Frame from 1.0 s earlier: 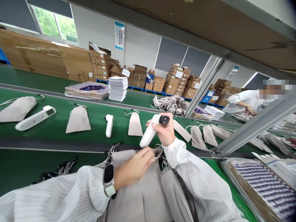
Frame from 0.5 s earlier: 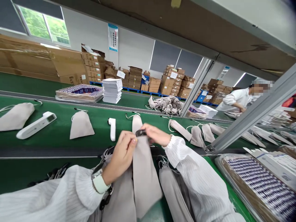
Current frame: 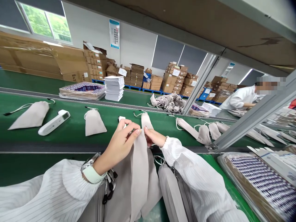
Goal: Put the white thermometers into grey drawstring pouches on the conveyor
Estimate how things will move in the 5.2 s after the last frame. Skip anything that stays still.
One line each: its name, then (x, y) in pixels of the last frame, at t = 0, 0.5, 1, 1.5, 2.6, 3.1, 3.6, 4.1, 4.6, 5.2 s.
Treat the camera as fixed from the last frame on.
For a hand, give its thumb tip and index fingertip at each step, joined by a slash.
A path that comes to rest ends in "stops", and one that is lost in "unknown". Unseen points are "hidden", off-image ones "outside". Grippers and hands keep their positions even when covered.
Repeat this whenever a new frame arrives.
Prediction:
white thermometer: (122, 120) (122, 120) (122, 120) (143, 124) hidden hidden hidden hidden hidden hidden
white thermometer: (55, 123) (55, 123) (55, 123) (55, 123) (55, 123) (55, 123) (55, 123) (55, 123) (55, 123) (150, 126)
grey drawstring pouch: (140, 173) (148, 175) (173, 127) (209, 132) stops
grey drawstring pouch: (154, 185) (154, 185) (154, 185) (146, 182) (148, 169) (144, 184) (169, 125) (201, 133) stops
grey drawstring pouch: (171, 194) (171, 194) (171, 194) (171, 194) (171, 194) (171, 194) (163, 182) (158, 129) (183, 130) (183, 130)
grey drawstring pouch: hidden hidden (124, 196) (124, 196) (124, 196) (124, 196) (124, 196) (124, 196) (144, 191) (144, 194)
left hand: (139, 130)/(141, 132) (139, 128)/(141, 137) (140, 152)/(140, 151) (140, 154)/(138, 155) (140, 134)/(136, 138) (140, 133)/(142, 131) (163, 202)/(166, 203) (135, 149)/(142, 141) (140, 167)/(140, 160) (141, 165)/(138, 161)
right hand: (145, 126)/(143, 139) (143, 138)/(140, 135) (173, 122)/(180, 113) (144, 131)/(145, 121) (146, 120)/(142, 128) (142, 151)/(133, 140) (166, 125)/(169, 116) (155, 129)/(154, 111) (142, 125)/(144, 120) (150, 123)/(153, 112)

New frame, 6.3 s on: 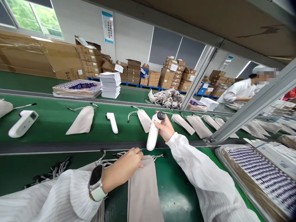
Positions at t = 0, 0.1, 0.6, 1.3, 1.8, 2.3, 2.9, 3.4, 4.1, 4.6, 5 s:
white thermometer: (112, 122) (112, 122) (112, 122) (112, 122) (112, 122) (112, 122) (160, 112) (157, 123) (149, 130) (147, 131) hidden
grey drawstring pouch: (144, 190) (145, 190) (150, 187) (131, 184) (158, 167) (163, 123) (183, 124) (218, 126) stops
grey drawstring pouch: hidden hidden hidden hidden (160, 198) (160, 198) (156, 193) (155, 193) (154, 189) (144, 188) (144, 185)
left hand: (143, 163)/(142, 165) (143, 165)/(142, 165) (147, 157)/(144, 161) (141, 139)/(138, 142) (141, 134)/(145, 138) (147, 167)/(155, 165) (147, 160)/(145, 163) (149, 165)/(145, 166) (148, 155)/(146, 159) (145, 147)/(142, 153) (140, 142)/(139, 145)
right hand: (154, 121)/(157, 112) (154, 122)/(157, 112) (154, 121)/(157, 115) (145, 130)/(148, 146) (144, 154)/(139, 143) (160, 124)/(164, 118) (158, 116)/(162, 106) (154, 117)/(159, 107) (148, 122)/(151, 115) (153, 118)/(149, 122) (135, 137)/(134, 151)

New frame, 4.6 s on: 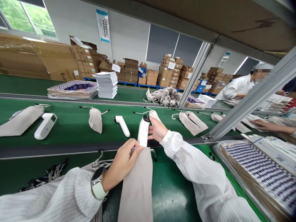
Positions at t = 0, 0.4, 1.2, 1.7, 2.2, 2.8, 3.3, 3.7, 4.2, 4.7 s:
white thermometer: (123, 126) (123, 126) (123, 126) (146, 122) (152, 120) (155, 133) (154, 136) (153, 137) (148, 142) (136, 148)
grey drawstring pouch: (138, 188) (138, 185) (164, 125) (183, 127) stops
grey drawstring pouch: hidden hidden (85, 202) (128, 203) (129, 200) (125, 200) (126, 199) (127, 205) (140, 216) (145, 209)
left hand: (141, 146)/(139, 153) (137, 141)/(136, 145) (106, 160)/(108, 135) (139, 205)/(144, 167) (129, 163)/(132, 151) (123, 156)/(125, 156) (120, 156)/(120, 161) (125, 159)/(124, 167) (137, 174)/(128, 181) (134, 169)/(127, 176)
right hand: (150, 117)/(146, 121) (132, 137)/(130, 151) (153, 121)/(156, 111) (146, 127)/(149, 119) (149, 123)/(151, 112) (159, 125)/(164, 111) (158, 127)/(161, 114) (159, 123)/(162, 114) (149, 131)/(153, 121) (142, 138)/(136, 141)

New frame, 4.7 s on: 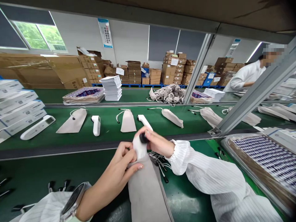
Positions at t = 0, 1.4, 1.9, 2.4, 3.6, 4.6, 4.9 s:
white thermometer: (145, 121) (145, 121) (160, 115) (123, 131) hidden hidden hidden
white thermometer: (96, 125) (96, 125) (96, 125) (96, 125) (96, 125) (152, 115) (151, 118)
grey drawstring pouch: (147, 191) (175, 115) (209, 116) stops
grey drawstring pouch: hidden (151, 191) (145, 188) (147, 188) (156, 137) (176, 119) (176, 119)
grey drawstring pouch: hidden hidden hidden hidden (143, 195) (141, 186) (138, 187)
left hand: (139, 161)/(133, 168) (141, 175)/(146, 174) (131, 162)/(134, 159) (134, 161)/(134, 165) (138, 174)/(138, 163) (128, 168)/(130, 170) (126, 172)/(130, 176)
right hand: (144, 133)/(139, 137) (172, 116)/(173, 110) (166, 117)/(170, 110) (146, 124)/(157, 106) (150, 126)/(151, 113) (149, 121)/(153, 110) (155, 118)/(162, 107)

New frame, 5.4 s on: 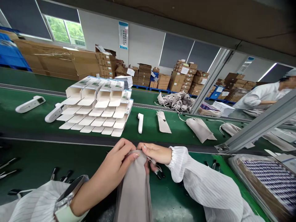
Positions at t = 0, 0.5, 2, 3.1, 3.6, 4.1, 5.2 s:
white thermometer: (141, 123) (141, 123) (173, 118) hidden hidden hidden hidden
white thermometer: (55, 113) (55, 113) (55, 113) (55, 113) (55, 113) (55, 113) (133, 118)
grey drawstring pouch: (135, 188) (140, 184) (203, 130) (203, 130) hidden hidden hidden
grey drawstring pouch: hidden hidden (139, 194) (129, 190) (188, 142) (220, 116) (217, 131)
grey drawstring pouch: hidden hidden hidden hidden hidden (145, 196) (140, 185)
left hand: (136, 151)/(135, 158) (130, 150)/(129, 166) (132, 165)/(134, 171) (136, 154)/(137, 157) (127, 165)/(147, 162) (143, 188)/(156, 174) (138, 162)/(133, 169)
right hand: (140, 147)/(138, 160) (139, 187)/(131, 160) (172, 120)/(180, 112) (147, 143)/(139, 156) unknown

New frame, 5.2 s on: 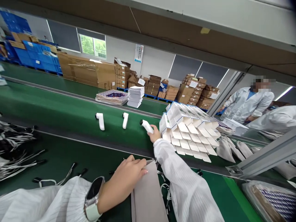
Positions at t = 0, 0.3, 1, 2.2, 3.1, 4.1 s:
white thermometer: (147, 126) (156, 131) hidden hidden hidden hidden
white thermometer: (125, 120) (125, 120) (125, 120) (125, 120) (162, 113) (157, 140)
grey drawstring pouch: (148, 194) (153, 194) (138, 189) (170, 138) (188, 141) (188, 141)
grey drawstring pouch: hidden hidden (151, 200) (151, 200) (144, 189) (145, 194)
left hand: (148, 170)/(143, 176) (151, 167)/(148, 174) (144, 150)/(141, 152) (139, 177)/(149, 165) (138, 163)/(146, 157) (146, 162)/(143, 166)
right hand: (147, 131)/(149, 124) (157, 125)/(161, 114) (150, 140)/(148, 152) (166, 134)/(168, 127) (166, 121)/(170, 113) (161, 130)/(166, 122)

